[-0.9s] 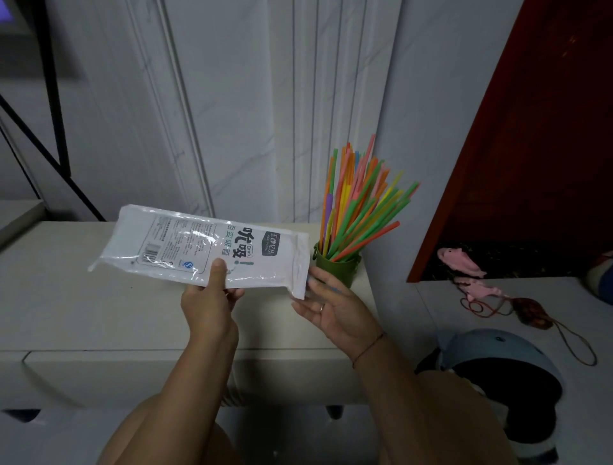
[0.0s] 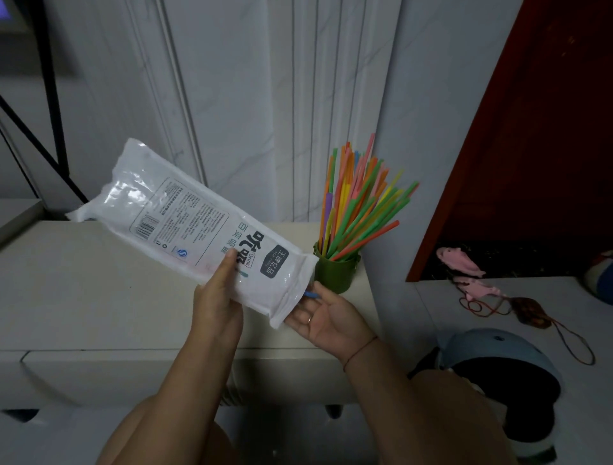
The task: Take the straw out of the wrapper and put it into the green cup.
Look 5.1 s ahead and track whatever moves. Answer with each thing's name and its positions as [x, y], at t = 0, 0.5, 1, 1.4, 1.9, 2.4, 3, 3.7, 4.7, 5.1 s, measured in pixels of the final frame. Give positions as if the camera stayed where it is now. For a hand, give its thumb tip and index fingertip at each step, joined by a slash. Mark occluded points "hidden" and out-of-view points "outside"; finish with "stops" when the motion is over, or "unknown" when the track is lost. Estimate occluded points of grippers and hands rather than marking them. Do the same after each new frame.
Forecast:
white plastic straw wrapper: [199, 233] [206, 232] [193, 259] [220, 276] [220, 272] [221, 269] [217, 267] [208, 273] [208, 274] [218, 271]
bunch of blue and pink straws: [310, 294] [315, 297] [321, 291] [311, 285] [314, 285] [315, 279] [314, 277] [314, 279] [404, 207] [360, 224]
left hand: [238, 251]/[233, 239] [221, 243]/[225, 233] [198, 263]/[213, 261] [219, 274]/[227, 268] [217, 270]/[228, 263] [216, 266]/[228, 261] [215, 263]/[227, 258] [222, 269]/[219, 263] [225, 271]/[219, 266] [230, 269]/[225, 266]
right hand: [307, 280]/[290, 283] [310, 286]/[293, 287] [352, 283]/[330, 286] [316, 269]/[300, 272] [299, 289]/[294, 276] [302, 284]/[300, 273] [305, 281]/[301, 275] [336, 269]/[328, 269] [397, 198]/[395, 202] [348, 226]/[350, 227]

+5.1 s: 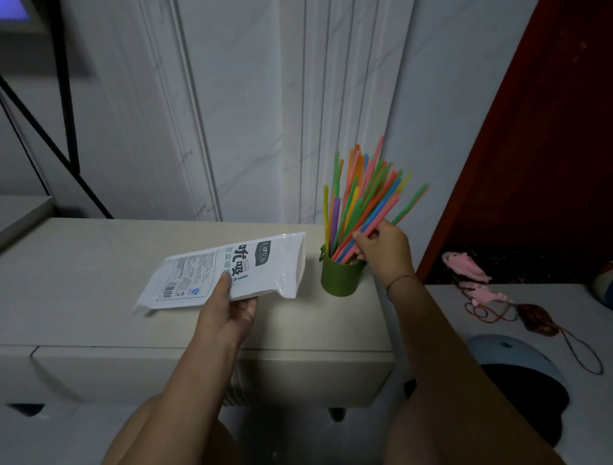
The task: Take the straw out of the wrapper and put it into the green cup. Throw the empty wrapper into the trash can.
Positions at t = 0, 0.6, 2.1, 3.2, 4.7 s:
white plastic straw wrapper: [226, 271] [235, 274] [288, 259] [306, 316] [554, 445]
bunch of blue and pink straws: [368, 227] [366, 236] [375, 238] stops
left hand: [238, 270]/[233, 267] [240, 276]/[239, 270] [267, 251]/[277, 256] [280, 316]/[289, 301] [499, 376]/[487, 374]
right hand: [356, 229]/[358, 230] [356, 245]/[354, 247] [312, 254]/[303, 246] [356, 263]/[327, 273] [568, 447]/[568, 453]

